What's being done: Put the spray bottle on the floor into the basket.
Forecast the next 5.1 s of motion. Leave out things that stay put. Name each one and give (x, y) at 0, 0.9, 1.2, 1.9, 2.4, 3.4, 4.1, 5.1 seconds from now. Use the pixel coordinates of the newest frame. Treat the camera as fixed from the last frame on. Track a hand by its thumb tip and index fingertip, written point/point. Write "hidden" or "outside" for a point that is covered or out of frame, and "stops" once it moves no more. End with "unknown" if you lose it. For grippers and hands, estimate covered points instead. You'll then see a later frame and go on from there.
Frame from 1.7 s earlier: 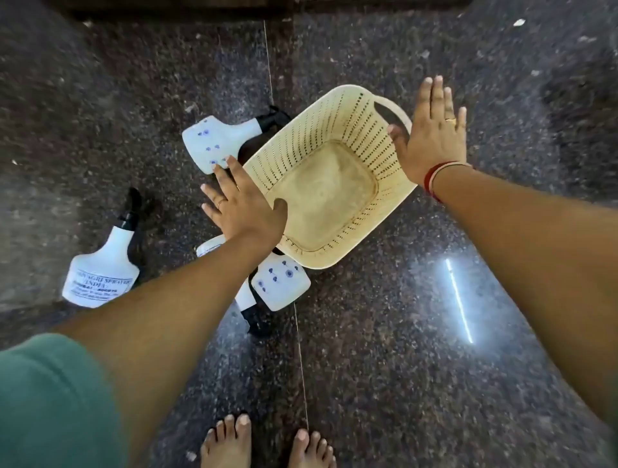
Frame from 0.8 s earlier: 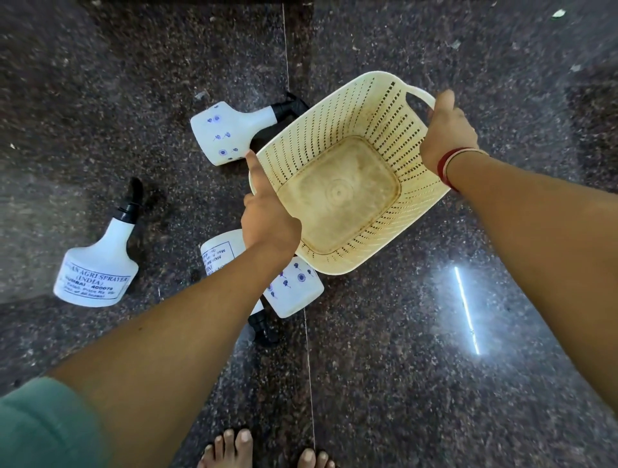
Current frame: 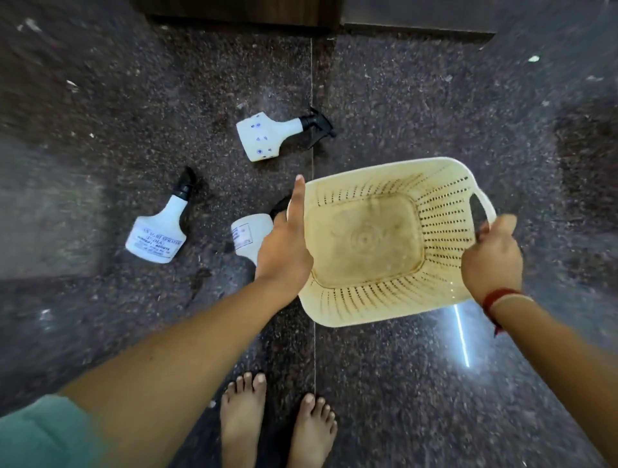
cream plastic basket: (384, 241) (191, 380) (201, 340) (208, 331) (212, 324) (218, 321) stops
white spray bottle with black trigger: (305, 255) (305, 255) (305, 255) (305, 255) (305, 255) (197, 230) (184, 320) (180, 321)
left hand: (300, 239)/(297, 173) (106, 377)/(83, 321) (132, 332)/(119, 281) (139, 325)/(138, 273) (151, 312)/(148, 262) (161, 309)/(157, 260) (140, 300)/(132, 277) (185, 331)/(185, 315)
right hand: (489, 246)/(489, 233) (298, 366)/(296, 370) (296, 344)/(295, 341) (278, 320)/(309, 304) (296, 228)/(308, 192) (203, 226)/(214, 198) (195, 333)/(185, 317) (222, 280)/(218, 263)

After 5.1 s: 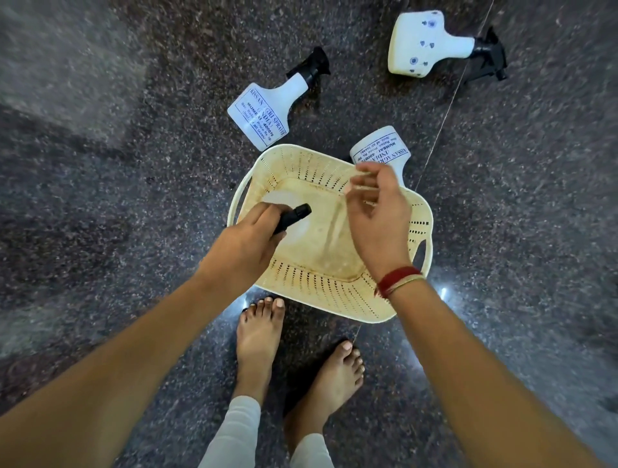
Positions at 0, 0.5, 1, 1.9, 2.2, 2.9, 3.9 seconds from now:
white spray bottle with black trigger: (285, 216) (283, 212) (292, 208) (291, 211) (291, 211) (300, 215) (290, 235)
white spray bottle with black trigger: (382, 154) (378, 156) (387, 134) (379, 228) (355, 214) (344, 209) (316, 189)
left hand: (282, 230)/(285, 212) (299, 229)/(279, 215) (302, 195)/(283, 191) (437, 300)/(414, 268) (420, 237)/(392, 226) (311, 231)/(304, 174) (319, 228)/(291, 199)
right hand: (349, 189)/(354, 168) (357, 168)/(395, 157) (365, 145)/(410, 123) (377, 207)/(362, 247) (364, 224)/(338, 240) (349, 188)/(365, 179) (337, 146)/(349, 162)

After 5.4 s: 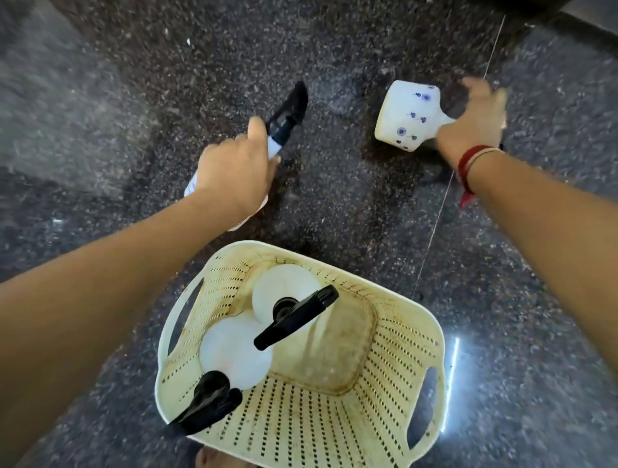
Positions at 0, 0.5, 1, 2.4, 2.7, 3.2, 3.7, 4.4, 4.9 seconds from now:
white spray bottle with black trigger: (237, 178) (290, 234) (398, 344) (305, 403) (301, 394) (302, 398) (308, 401) (312, 398) (309, 393)
white spray bottle with black trigger: (418, 118) (447, 138) (420, 110) (492, 424) (421, 402) (375, 356) (379, 367) (362, 352) (359, 344)
right hand: (444, 120)/(466, 80) (450, 126)/(505, 136) (458, 148)/(458, 170) outside (511, 416)/(517, 382) (412, 379)/(419, 350) (398, 375)/(367, 327) (383, 388)/(365, 382) (390, 374)/(360, 361)

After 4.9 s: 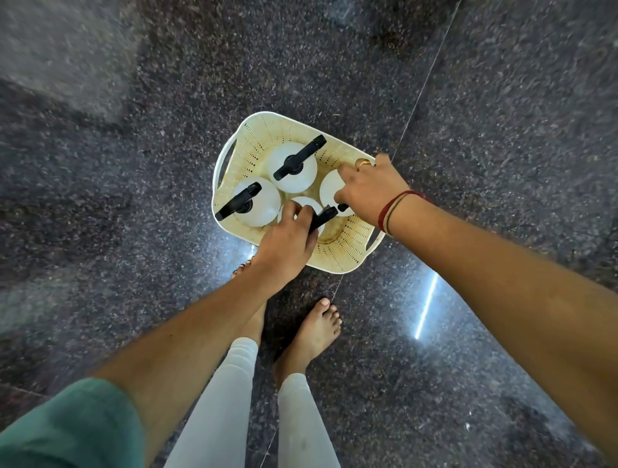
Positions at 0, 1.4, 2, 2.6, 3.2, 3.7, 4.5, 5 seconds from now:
white spray bottle with black trigger: (306, 217) (306, 217) (301, 219) (301, 219) (301, 219) (301, 219) (299, 216) outside
left hand: (316, 228)/(305, 216) (321, 225)/(308, 216) (285, 206)/(264, 173) (269, 128)/(254, 51) (238, 131)/(221, 108) (307, 150)/(303, 140) (255, 198)/(245, 190) (245, 126)/(195, 87)
right hand: (356, 197)/(339, 195) (363, 176)/(363, 166) (366, 162)/(391, 171) (395, 193)/(470, 174) (394, 196)/(425, 191) (356, 178)/(372, 178) (306, 210)/(326, 213) (402, 200)/(473, 213)

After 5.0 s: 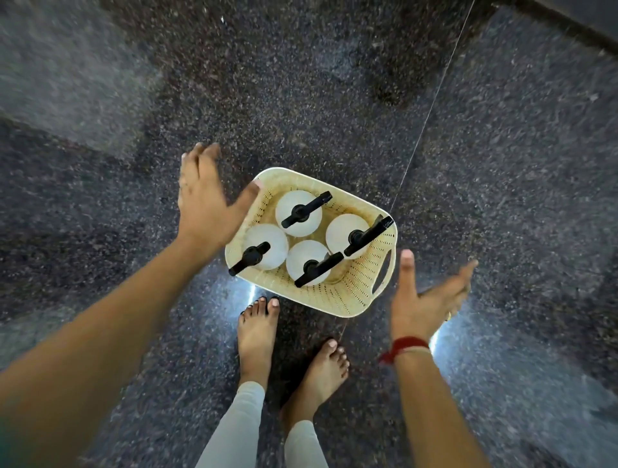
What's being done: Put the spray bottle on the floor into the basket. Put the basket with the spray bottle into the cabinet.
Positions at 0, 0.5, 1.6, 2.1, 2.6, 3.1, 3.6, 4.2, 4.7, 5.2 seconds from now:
cream plastic basket: (312, 242) (311, 239) (383, 176) outside outside outside outside outside outside outside
left hand: (260, 185)/(216, 151) (258, 283)/(258, 267) (267, 132)/(271, 143) outside outside outside outside (466, 132)/(446, 155) unknown
right hand: (406, 251)/(473, 261) (363, 253)/(380, 251) (484, 245)/(481, 230) outside outside outside outside outside outside outside

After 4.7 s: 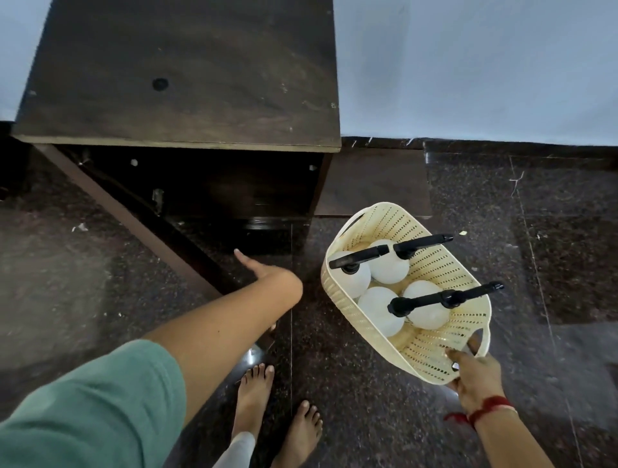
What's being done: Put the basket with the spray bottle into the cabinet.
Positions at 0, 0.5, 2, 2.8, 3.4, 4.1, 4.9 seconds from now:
cream plastic basket: (406, 292) (312, 271) (232, 215) (229, 187) (235, 160) (189, 170) (189, 170)
dark wooden cabinet door: (174, 233) (149, 273) (53, 205) (53, 205) (53, 205) (53, 205) (79, 264)
right hand: (445, 352)/(450, 335) (362, 313)/(364, 294) (294, 234)/(292, 223) (278, 192)/(278, 185) (279, 165)/(280, 159) (170, 216)/(171, 192) outside

